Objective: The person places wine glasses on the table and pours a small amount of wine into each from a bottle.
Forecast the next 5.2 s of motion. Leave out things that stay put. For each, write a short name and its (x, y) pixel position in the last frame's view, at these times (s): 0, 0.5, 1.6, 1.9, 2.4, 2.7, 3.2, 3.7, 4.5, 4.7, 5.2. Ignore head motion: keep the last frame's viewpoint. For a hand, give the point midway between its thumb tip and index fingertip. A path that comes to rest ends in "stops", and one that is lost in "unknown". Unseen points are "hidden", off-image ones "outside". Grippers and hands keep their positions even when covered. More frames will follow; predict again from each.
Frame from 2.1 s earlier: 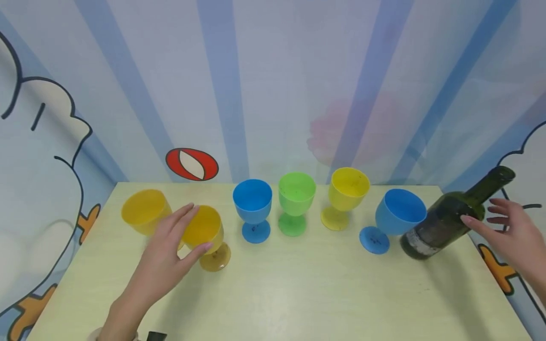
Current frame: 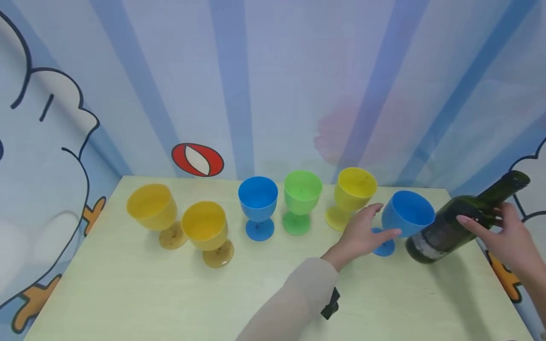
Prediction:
dark green wine bottle: (459, 222) (459, 222) (459, 222) (459, 222) (459, 222) (461, 221) (460, 222) (461, 224) (475, 225) (482, 226) (491, 233)
left hand: (381, 214) (395, 204) stops
right hand: (460, 207) (460, 207) (461, 207) (461, 207) (453, 211) (444, 210) (439, 208) (449, 210) (456, 209) (459, 211) (468, 226)

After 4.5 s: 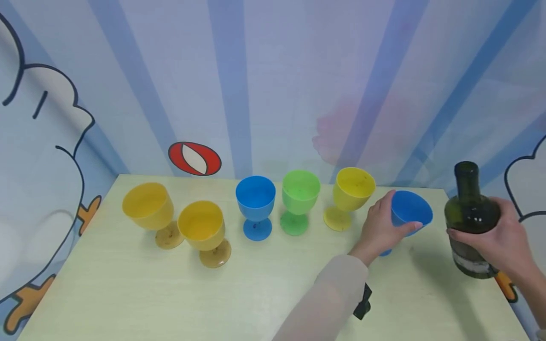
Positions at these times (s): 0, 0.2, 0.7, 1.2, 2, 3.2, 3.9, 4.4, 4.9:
dark green wine bottle: (472, 225) (479, 226) (488, 234) stops
right hand: (454, 209) (457, 211) (465, 226) (466, 231) stops

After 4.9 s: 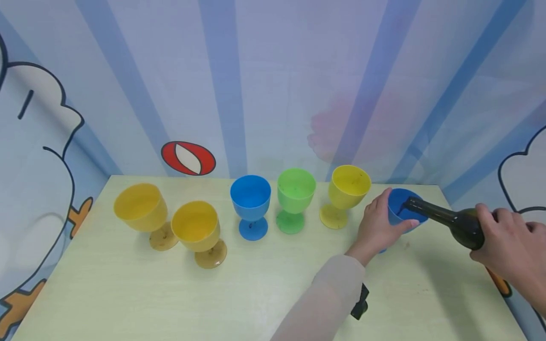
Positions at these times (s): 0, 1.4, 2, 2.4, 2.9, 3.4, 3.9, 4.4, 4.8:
dark green wine bottle: (483, 233) (475, 247) (474, 252) (476, 253) (475, 254) (473, 252) (472, 246) (469, 236) hidden
right hand: (463, 232) (454, 237) (449, 237) (450, 237) (448, 238) (446, 237) (444, 233) (440, 223) unknown

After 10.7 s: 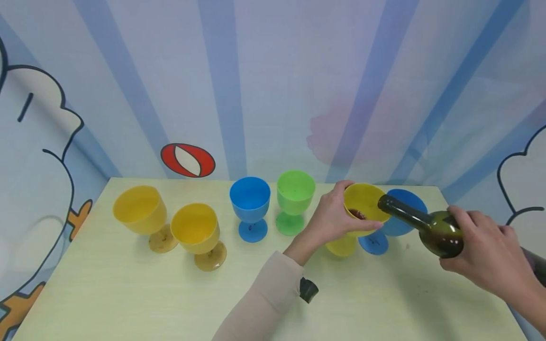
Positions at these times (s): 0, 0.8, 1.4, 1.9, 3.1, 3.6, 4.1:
lemon-yellow plastic goblet: (361, 214) (347, 206) (347, 203) (348, 198) stops
left hand: (359, 201) (342, 191) (345, 187) (333, 179) (300, 179) (303, 183) (302, 183)

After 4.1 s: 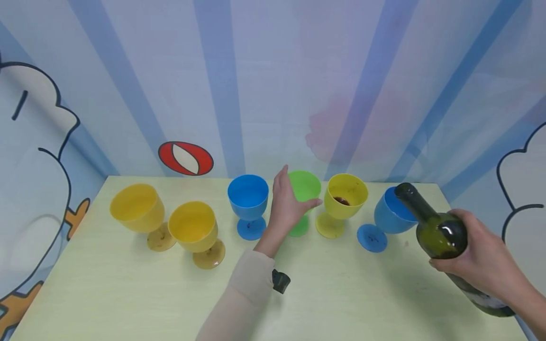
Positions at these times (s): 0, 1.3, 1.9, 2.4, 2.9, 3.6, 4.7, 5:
dark green wine bottle: (455, 249) (437, 243) (442, 244) (445, 242) (446, 239) (448, 238) stops
green plastic goblet: (303, 198) (321, 221) (328, 227) (328, 226) (328, 226) stops
left hand: (300, 181) (322, 208) (329, 213) (329, 213) (330, 214) stops
right hand: (425, 233) (408, 230) (408, 232) (410, 233) (413, 232) (416, 230) stops

